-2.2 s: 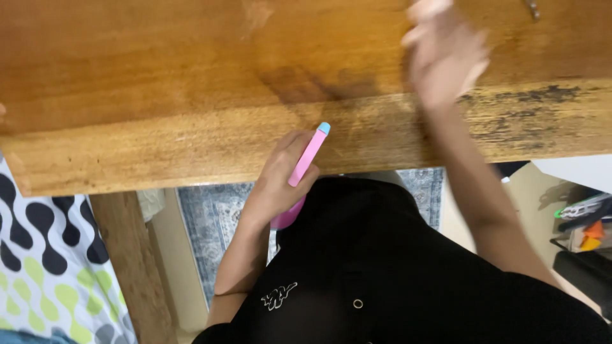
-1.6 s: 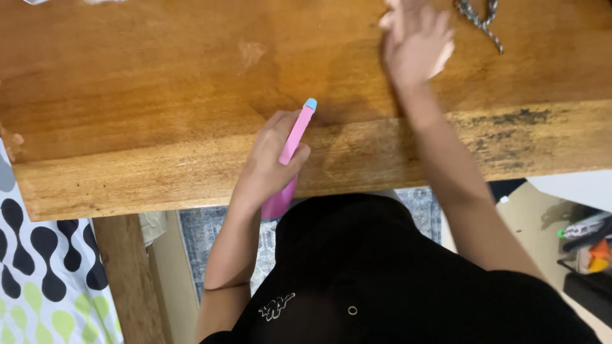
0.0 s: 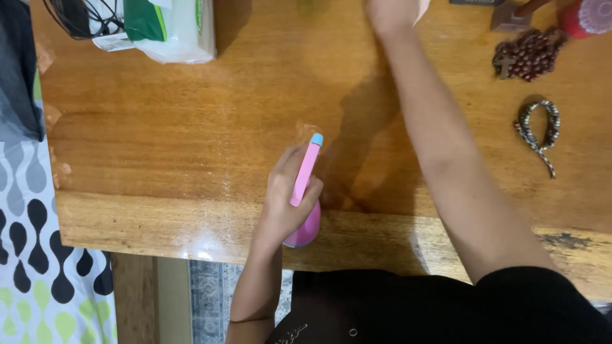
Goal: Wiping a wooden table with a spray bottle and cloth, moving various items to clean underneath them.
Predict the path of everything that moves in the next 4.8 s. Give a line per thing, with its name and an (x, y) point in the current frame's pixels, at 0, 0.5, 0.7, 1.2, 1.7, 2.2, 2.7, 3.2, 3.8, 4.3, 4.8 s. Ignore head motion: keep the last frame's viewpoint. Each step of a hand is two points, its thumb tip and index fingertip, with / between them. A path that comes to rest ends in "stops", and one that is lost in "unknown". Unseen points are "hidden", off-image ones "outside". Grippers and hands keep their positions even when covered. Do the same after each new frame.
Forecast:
pink spray bottle: (304, 205) (311, 194) (313, 195) (318, 189) stops
peach cloth: hidden (433, 168) (476, 176) (515, 195) stops
white Virgin Mary statue: hidden (499, 11) (499, 11) (499, 11) (499, 11) (499, 11) outside outside outside outside outside
left hand: (315, 182)/(322, 150) (315, 187)/(309, 154) (314, 182)/(306, 158) (350, 232)/(327, 222) (400, 131)/(400, 109) (388, 86)/(383, 60) (391, 93)/(387, 65) (397, 157)/(389, 129) (295, 193)/(298, 186) (282, 79)/(269, 54) (283, 32)/outside

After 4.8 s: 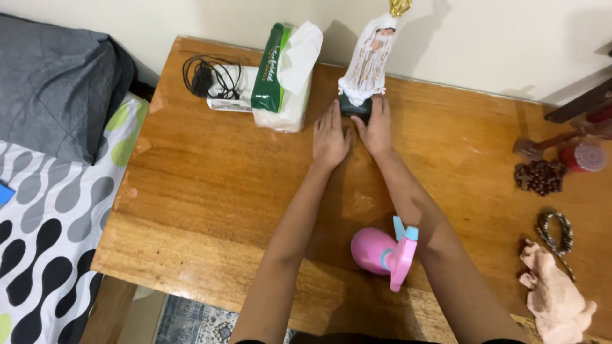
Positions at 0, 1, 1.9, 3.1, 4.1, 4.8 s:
white Virgin Mary statue: (368, 61) (376, 103) stops
small standing wooden crucifix: (555, 140) (555, 140) hidden (534, 174) (417, 134) (364, 111)
left hand: (350, 131)/(337, 101) (325, 209)/(315, 185) (437, 300)/(443, 280) (491, 202)/(500, 176) (413, 198)/(417, 172) (352, 151)/(347, 131)
right hand: (351, 117)/(370, 93) (370, 191)/(376, 179) (446, 293)/(464, 278) (510, 185)/(517, 181) (407, 151)/(411, 152) (362, 127)/(366, 120)

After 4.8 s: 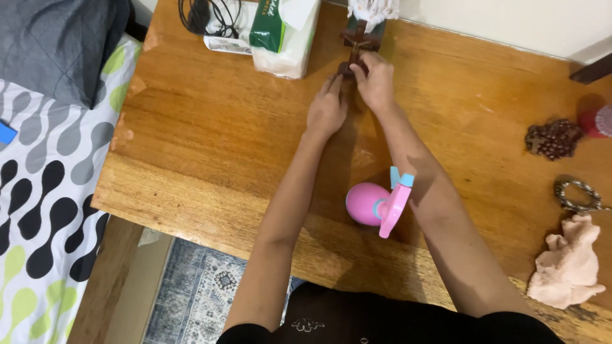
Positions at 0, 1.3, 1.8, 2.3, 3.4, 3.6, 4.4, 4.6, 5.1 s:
small standing wooden crucifix: (356, 50) (344, 39) stops
large dark crucifix with gold figure: (595, 69) (595, 69) (595, 69) (595, 69) (502, 50) (455, 72) (333, 77) (327, 75) (323, 76)
left hand: (343, 99)/(339, 76) (439, 258)/(442, 243) (519, 135)/(525, 109) (532, 91)/(533, 63) (508, 175)/(518, 148) (485, 185)/(498, 165) (304, 108)/(298, 92) stops
right hand: (354, 69)/(358, 61) (454, 200)/(464, 191) (561, 108)/(591, 98) (558, 48)/outside (453, 92)/(475, 74) (427, 107)/(440, 86) (364, 117)/(363, 100) (362, 113)/(361, 100) (359, 104)/(361, 93)

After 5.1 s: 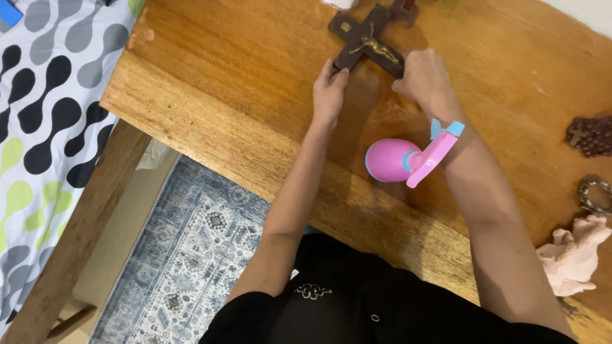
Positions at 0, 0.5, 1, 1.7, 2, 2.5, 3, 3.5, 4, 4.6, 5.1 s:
large dark crucifix with gold figure: (370, 43) (364, 44) (363, 39) (350, 31) stops
small red candle with patterned lid: outside outside outside outside outside outside outside outside (492, 91) (370, 18) (337, 58)
left hand: (344, 73)/(334, 59) (343, 72)/(329, 61) (346, 78)/(327, 58) (377, 142)/(367, 111) (531, 189)/(553, 161) (606, 134)/outside (599, 121)/(611, 92) outside (479, 134)/(472, 85) (341, 49)/(344, 11) (326, 74)/(321, 51)
right hand: (403, 84)/(408, 72) (401, 78)/(402, 64) (396, 75)/(397, 59) (442, 102)/(466, 72) (552, 149)/(597, 127) outside (607, 122)/outside outside (468, 112)/(506, 72) (359, 46)/(370, 0) (333, 76)/(335, 43)

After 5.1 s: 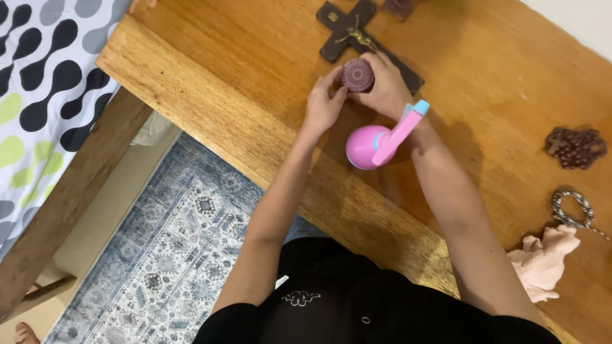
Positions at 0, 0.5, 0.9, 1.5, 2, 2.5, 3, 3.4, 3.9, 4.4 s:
small red candle with patterned lid: (358, 76) (380, 78) stops
tall red glass candle: outside outside outside outside outside outside (554, 84) (444, 85) (423, 94) (423, 94)
brown bead rosary: (575, 147) (575, 147) (575, 147) (575, 147) (575, 147) (575, 147) (575, 147) (575, 147) (575, 147) (605, 124)
left hand: (344, 91)/(340, 68) (352, 96)/(346, 63) (521, 181)/(556, 141) outside outside outside (562, 129)/(543, 83) (456, 123)/(424, 90) (458, 152)/(430, 128) (552, 147)/(565, 110)
right hand: (352, 96)/(358, 62) (380, 110)/(396, 61) (522, 159)/(584, 122) outside outside outside (543, 114)/(606, 83) (460, 102)/(476, 81) (448, 120)/(495, 84) (598, 137)/outside

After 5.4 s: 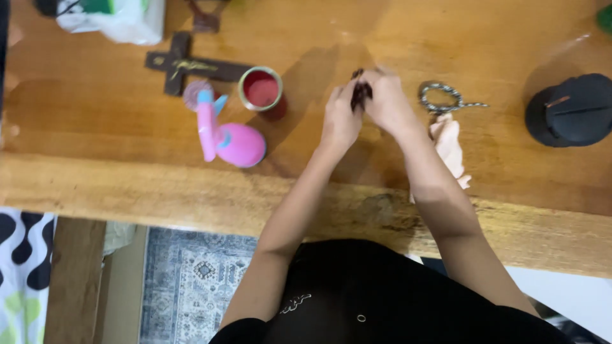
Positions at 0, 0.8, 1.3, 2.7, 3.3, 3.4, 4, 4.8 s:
pink spray bottle: (230, 140) (230, 140) (230, 140) (230, 140) (260, 127) (263, 133) (335, 163) (334, 154)
peach cloth: (447, 151) (447, 151) (447, 151) (447, 151) (451, 153) (450, 154) (420, 92) (323, 65)
brown bead rosary: (361, 93) (279, 176) stops
black and white beaded bracelet: (442, 98) (442, 98) (442, 98) (298, 126) (287, 134) stops
left hand: (357, 104)/(358, 80) (289, 185)/(280, 160) (338, 178)/(337, 157) (267, 147)/(220, 139) (254, 114)/(235, 93) (258, 122)/(238, 100) (351, 125)/(339, 94) (348, 103)/(338, 72)
right hand: (364, 93)/(359, 87) (294, 182)/(284, 160) (396, 122)/(401, 110) (297, 136)/(294, 127) (433, 146)/(454, 122) (440, 145)/(461, 119) (408, 90)/(422, 64) (304, 94)/(299, 77)

